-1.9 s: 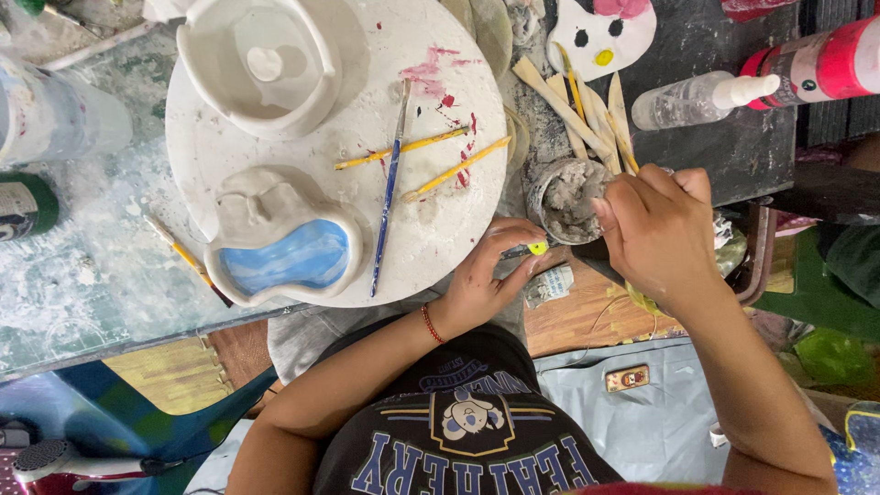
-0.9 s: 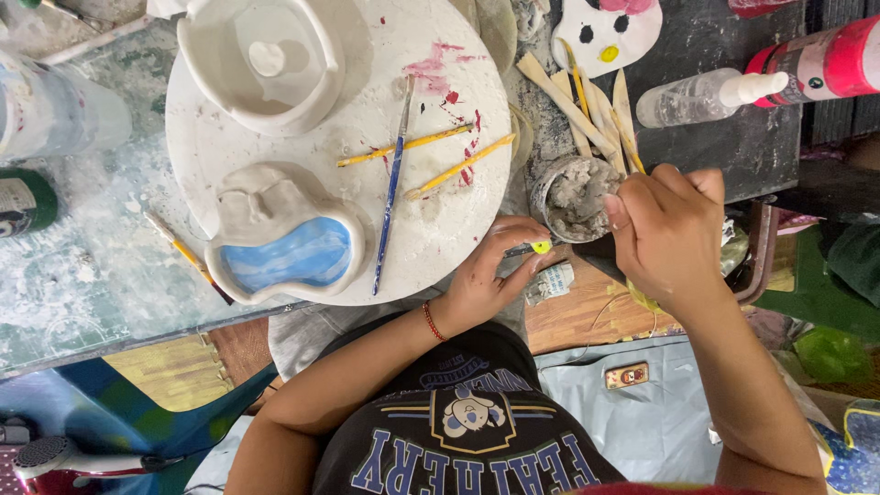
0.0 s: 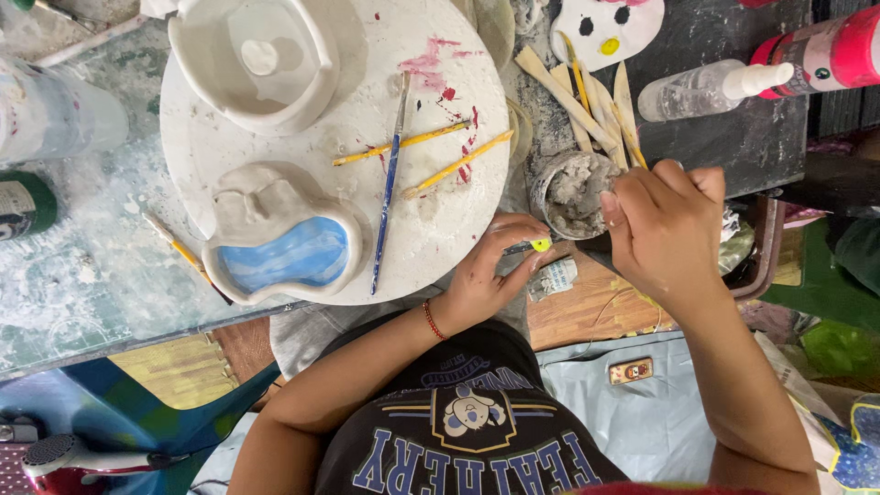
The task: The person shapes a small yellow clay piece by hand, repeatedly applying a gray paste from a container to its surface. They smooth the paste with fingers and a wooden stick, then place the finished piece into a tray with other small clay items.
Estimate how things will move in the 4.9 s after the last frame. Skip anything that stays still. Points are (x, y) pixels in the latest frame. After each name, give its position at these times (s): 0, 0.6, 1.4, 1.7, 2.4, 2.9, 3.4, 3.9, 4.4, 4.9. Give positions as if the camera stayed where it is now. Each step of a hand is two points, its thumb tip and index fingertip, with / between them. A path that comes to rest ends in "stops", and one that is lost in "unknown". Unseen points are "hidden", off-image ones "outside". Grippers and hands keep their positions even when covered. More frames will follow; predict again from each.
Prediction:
right hand: (602, 193)/(620, 204) (592, 201)/(617, 214) (604, 207)/(618, 199) (590, 206)/(614, 218) (600, 205)/(617, 198) (582, 206)/(616, 227) (596, 199)/(613, 200) (589, 204)/(617, 221) (600, 205)/(621, 206) (590, 211)/(616, 217)

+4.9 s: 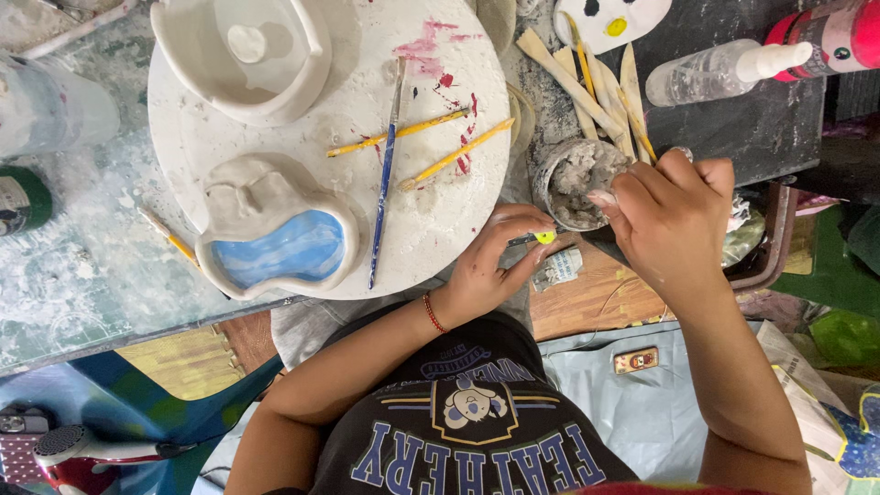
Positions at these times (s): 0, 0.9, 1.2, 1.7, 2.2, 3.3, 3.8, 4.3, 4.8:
right hand: (595, 198)/(623, 204) (591, 196)/(616, 204) (592, 193)/(619, 209) (598, 191)/(634, 213) (602, 195)/(622, 194) (600, 190)/(617, 199) (605, 191)/(624, 193) (602, 195)/(607, 184) (611, 191)/(610, 171)

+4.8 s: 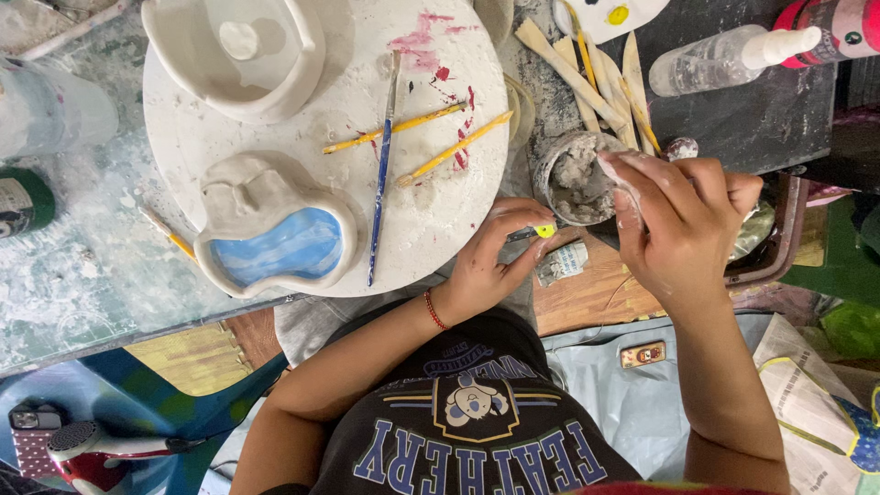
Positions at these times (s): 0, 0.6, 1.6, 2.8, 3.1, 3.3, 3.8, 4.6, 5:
right hand: (613, 183)/(611, 162) (609, 186)/(622, 183) (624, 187)/(639, 182) (637, 176)/(627, 158) (627, 185)/(630, 174) (633, 181)/(627, 172) (642, 172)/(623, 157) (641, 181)/(632, 181) (645, 178)/(658, 213)

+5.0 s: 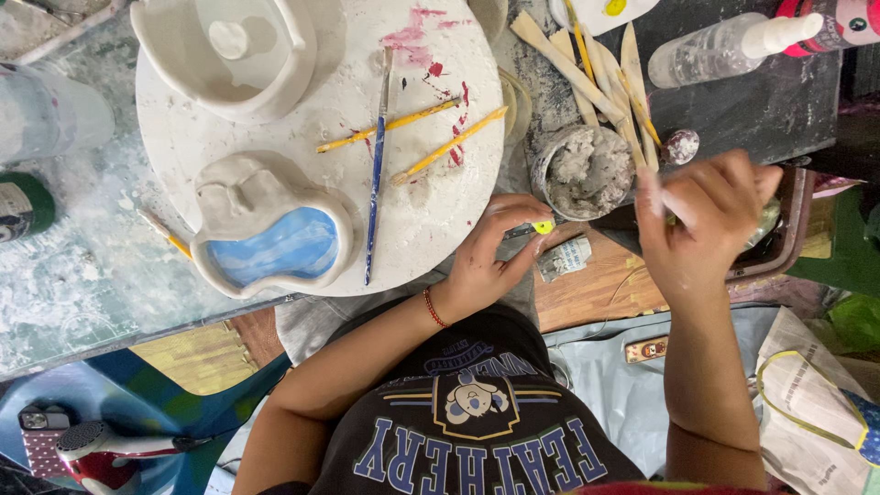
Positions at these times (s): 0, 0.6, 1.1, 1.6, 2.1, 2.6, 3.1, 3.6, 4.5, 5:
left hand: (543, 238)/(540, 213) (544, 240)/(541, 215) (547, 240)/(541, 215) (547, 239)/(536, 214) (548, 243)/(529, 191) (546, 249)/(526, 194) (545, 249)/(525, 201) (544, 243)/(522, 209) (545, 243)/(509, 235) (547, 246)/(513, 235)
right hand: (644, 173)/(658, 208) (648, 174)/(637, 166) (628, 180)/(648, 187) (633, 182)/(620, 187) (558, 246)/(566, 229) (566, 243)/(573, 217) (566, 243)/(575, 226) (561, 246)/(572, 218) (588, 219)/(598, 217) (610, 182)/(621, 181)

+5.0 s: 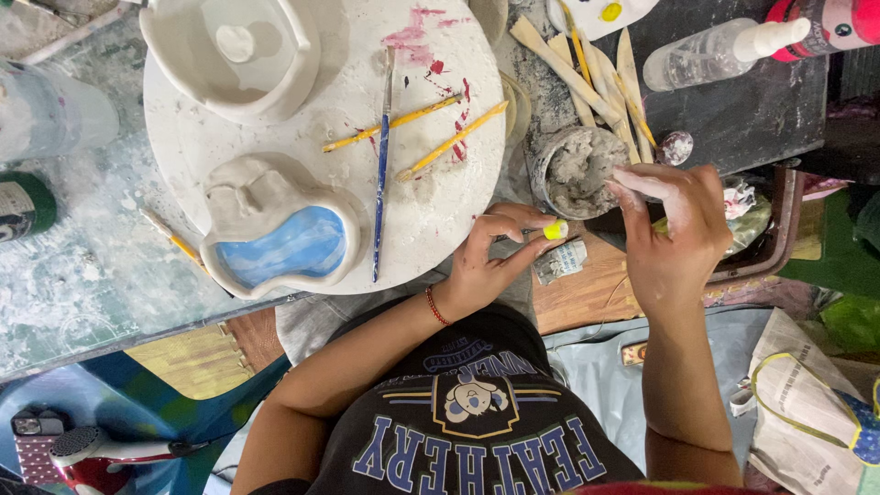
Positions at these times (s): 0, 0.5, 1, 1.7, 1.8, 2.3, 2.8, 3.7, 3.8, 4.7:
small yellow clay piece: (555, 230) (555, 232) (556, 231) (556, 229) (556, 229) (553, 226) (522, 243) (512, 251) stops
tiny yellow clay bit: hidden hidden (618, 180) (613, 184) (613, 184) (604, 195) (585, 214) (553, 245) (552, 247) (557, 238)
left hand: (549, 245)/(515, 233) (551, 245)/(514, 233) (552, 245)/(515, 232) (551, 244)/(516, 231) (551, 244)/(516, 231) (551, 243)/(533, 221) (524, 237)/(537, 245) (544, 256)/(559, 236) (544, 257)/(560, 241) (549, 250)/(572, 225)
right hand: (612, 181)/(623, 180) (610, 183)/(622, 180) (620, 189)/(628, 173) (604, 195)/(619, 177) (604, 195)/(619, 177) (602, 198)/(615, 193) (573, 241)/(583, 238) (557, 248)/(570, 248) (556, 252)/(571, 250) (578, 251)/(583, 236)

